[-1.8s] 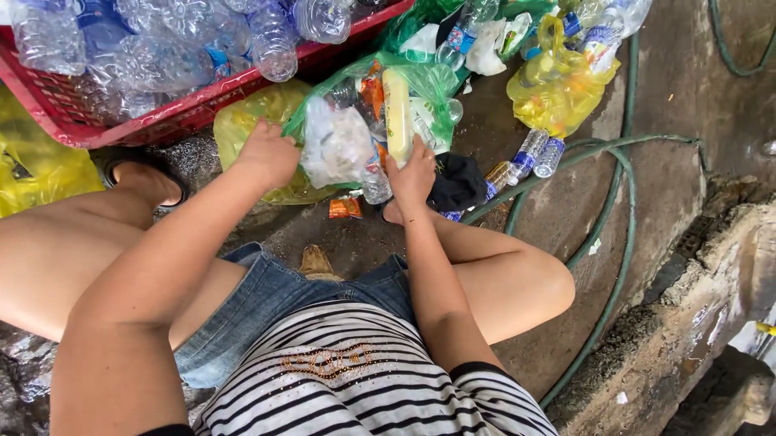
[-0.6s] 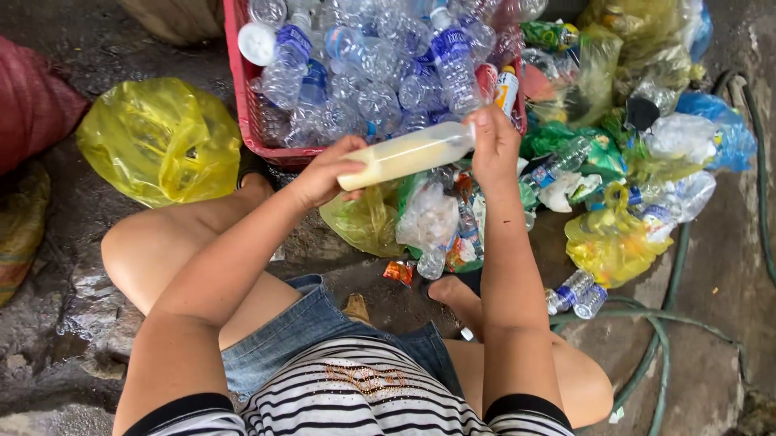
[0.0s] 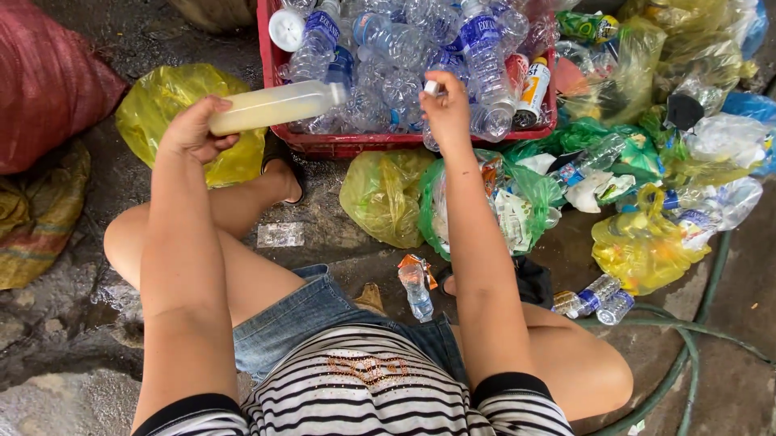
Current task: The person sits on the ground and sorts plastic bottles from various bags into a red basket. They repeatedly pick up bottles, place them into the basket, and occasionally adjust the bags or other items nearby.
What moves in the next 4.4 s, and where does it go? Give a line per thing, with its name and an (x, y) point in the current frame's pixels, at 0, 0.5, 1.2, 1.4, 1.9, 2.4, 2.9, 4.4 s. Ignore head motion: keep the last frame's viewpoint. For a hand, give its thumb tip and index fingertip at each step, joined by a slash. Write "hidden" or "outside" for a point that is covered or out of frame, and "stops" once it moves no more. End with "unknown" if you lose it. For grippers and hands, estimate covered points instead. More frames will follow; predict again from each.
frosted bottle with milky liquid: (276, 107) (274, 112) (290, 122) stops
clear bottle with light blue and red label: hidden (479, 207) (484, 230) (483, 229) (481, 196) (283, 107) (258, 108) (283, 73)
clear bottle with blue label: hidden hidden hidden hidden hidden (461, 178) (461, 178) (446, 168)
left hand: (225, 102)/(225, 103) (268, 118)/(240, 108) (332, 133)/(301, 92) (379, 157)/(366, 125) (418, 220)/(453, 180) (237, 98)/(241, 93) (248, 96)/(218, 90) (407, 177)/(412, 134)
right hand: (419, 95)/(425, 77) (420, 108)/(426, 86) (491, 257)/(505, 245) (486, 254)/(503, 239) (553, 186)/(537, 192) (349, 91)/(348, 93) (335, 135)/(330, 123) (498, 168)/(484, 158)

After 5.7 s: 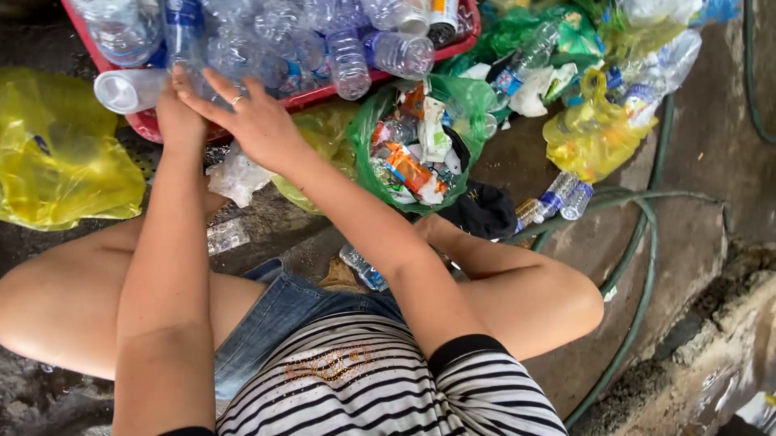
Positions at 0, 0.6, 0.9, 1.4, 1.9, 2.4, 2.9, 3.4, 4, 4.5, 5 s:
clear bottle with blue label: (230, 55) (216, 89) (206, 113) stops
large clear bottle with blue label: hidden hidden hidden (395, 105) (218, 36) (222, 32) (198, 16) (186, 1) (165, 31) (144, 57) (138, 19)
left hand: (183, 66)/(195, 77) (282, 99)/(252, 59) (319, 139)/(310, 103) (366, 167)/(359, 77) (190, 102)/outside (49, 29)/(95, 42) (54, 34)/(8, 13) outside/(23, 20) (142, 35)/outside (174, 88)/(73, 58) (234, 84)/(175, 58)
right hand: (239, 124)/(187, 98) (388, 135)/(382, 111) (386, 138)/(382, 119) (374, 134)/(404, 56) (289, 33)/(265, 72) outside outside outside outside (202, 87)/(198, 49) (441, 130)/(442, 132)

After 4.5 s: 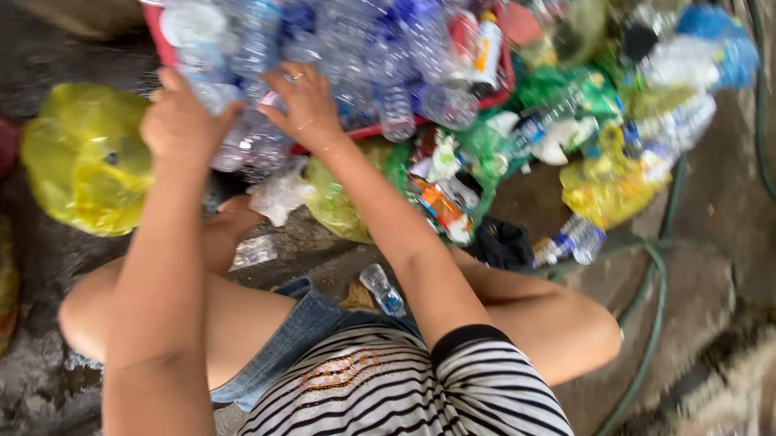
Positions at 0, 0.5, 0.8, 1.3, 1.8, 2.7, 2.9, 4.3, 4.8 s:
large clear bottle with blue label: (209, 79) (222, 49) (182, 30) stops
small clear bottle with blue label: hidden hidden hidden hidden hidden (400, 156) (371, 100) hidden hidden
ribbed clear bottle with blue and red label: hidden hidden hidden hidden hidden hidden hidden (441, 158) (396, 138)
left hand: (240, 108)/(163, 78) (295, 109)/(251, 84) (379, 160)/(367, 127) (396, 192)/(397, 161) (391, 198)/(396, 170) (384, 155)/(370, 139) (298, 44)/(299, 64) (391, 157)/(394, 116) (359, 178)/(386, 145)
right hand: (266, 109)/(268, 77) (468, 163)/(469, 165) (476, 149)/(491, 132) (462, 148)/(472, 130) (452, 153)/(479, 134) (436, 140)/(410, 148) (419, 125)/(434, 94) (451, 162)/(463, 159) (454, 107)/(440, 124)

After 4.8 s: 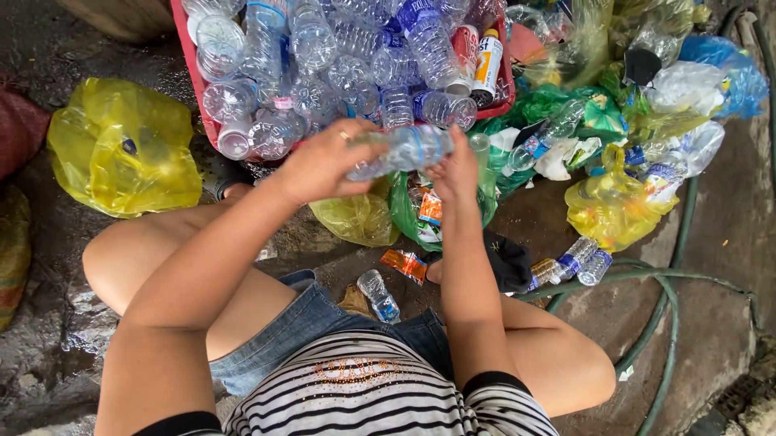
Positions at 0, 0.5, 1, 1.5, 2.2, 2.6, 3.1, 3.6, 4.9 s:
ribbed clear bottle with blue and red label: (403, 151) (327, 111) (318, 107) (329, 118) (331, 107) stops
frosted bottle with yellowish liquid and label: (479, 153) (479, 153) (479, 153) (479, 153) (497, 171) (506, 180) (562, 205) (393, 129) (235, 100)
left hand: (365, 185)/(392, 154) (287, 91)/(292, 92) (311, 108)/(291, 89) (335, 132)/(307, 91) (392, 170)/(400, 131) (394, 171)/(402, 134) (406, 185)/(414, 139) (412, 189)/(395, 125) (247, 124)/(222, 89)
right hand: (459, 127)/(445, 143) (387, 108)/(380, 102) (358, 126)/(355, 104) (355, 158)/(354, 142) (459, 163)/(479, 126) (550, 190)/(551, 182) (620, 215)/(622, 206) (423, 165)/(413, 160) (341, 89)/(341, 70)

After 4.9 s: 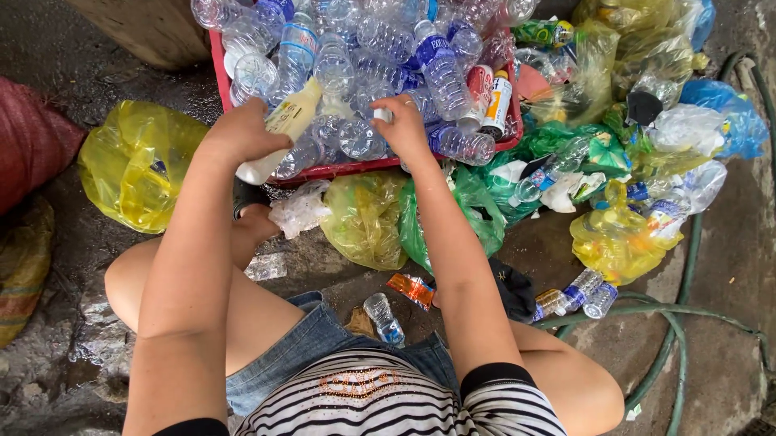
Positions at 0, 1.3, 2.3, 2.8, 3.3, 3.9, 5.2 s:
frosted bottle with yellowish liquid and label: (281, 128) (308, 92) stops
wide clear bottle with blue and red label: hidden hidden (450, 245) (452, 231) (420, 182) (311, 95) (267, 19)
green plastic bag of rubbish: (458, 220) (455, 222) (433, 225) (449, 212) stops
left hand: (288, 149)/(266, 117) (394, 237)/(410, 225) (401, 259)/(404, 244) (424, 269)/(452, 220) (383, 195)/(417, 185) (252, 78)/(278, 88) (281, 34)/(239, 12)
right hand: (373, 123)/(374, 106) (520, 220)/(520, 215) (434, 253)/(465, 254) (438, 244)/(444, 227) (475, 158)/(449, 169) (386, 54)/(367, 71) (368, 63)/(374, 35)

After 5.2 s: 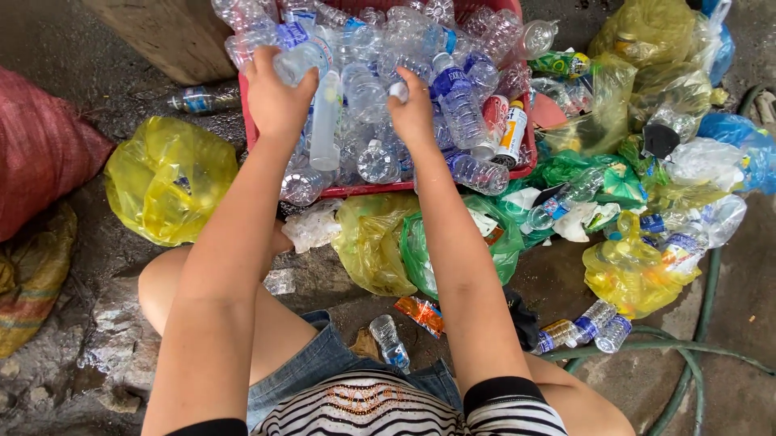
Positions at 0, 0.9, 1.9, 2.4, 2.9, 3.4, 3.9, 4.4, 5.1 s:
wide clear bottle with blue and red label: (301, 58) hidden (325, 88) (325, 88) hidden hidden hidden hidden hidden
clear bottle with light blue label: hidden (450, 231) (452, 226) (445, 223) (364, 125) (339, 93) (343, 120) (327, 129) (331, 131)
white printed wrapper: (445, 269) (445, 269) (445, 269) (445, 269) (445, 269) (445, 269) (445, 269) (459, 240) (440, 243)
right hand: (393, 96)/(399, 70) (484, 216)/(479, 211) (446, 244)/(454, 218) (490, 212)/(470, 203) (432, 118)/(422, 120) (389, 118)/(396, 98) (446, 186)/(449, 170) (428, 261)/(439, 239) (432, 239)/(447, 233)

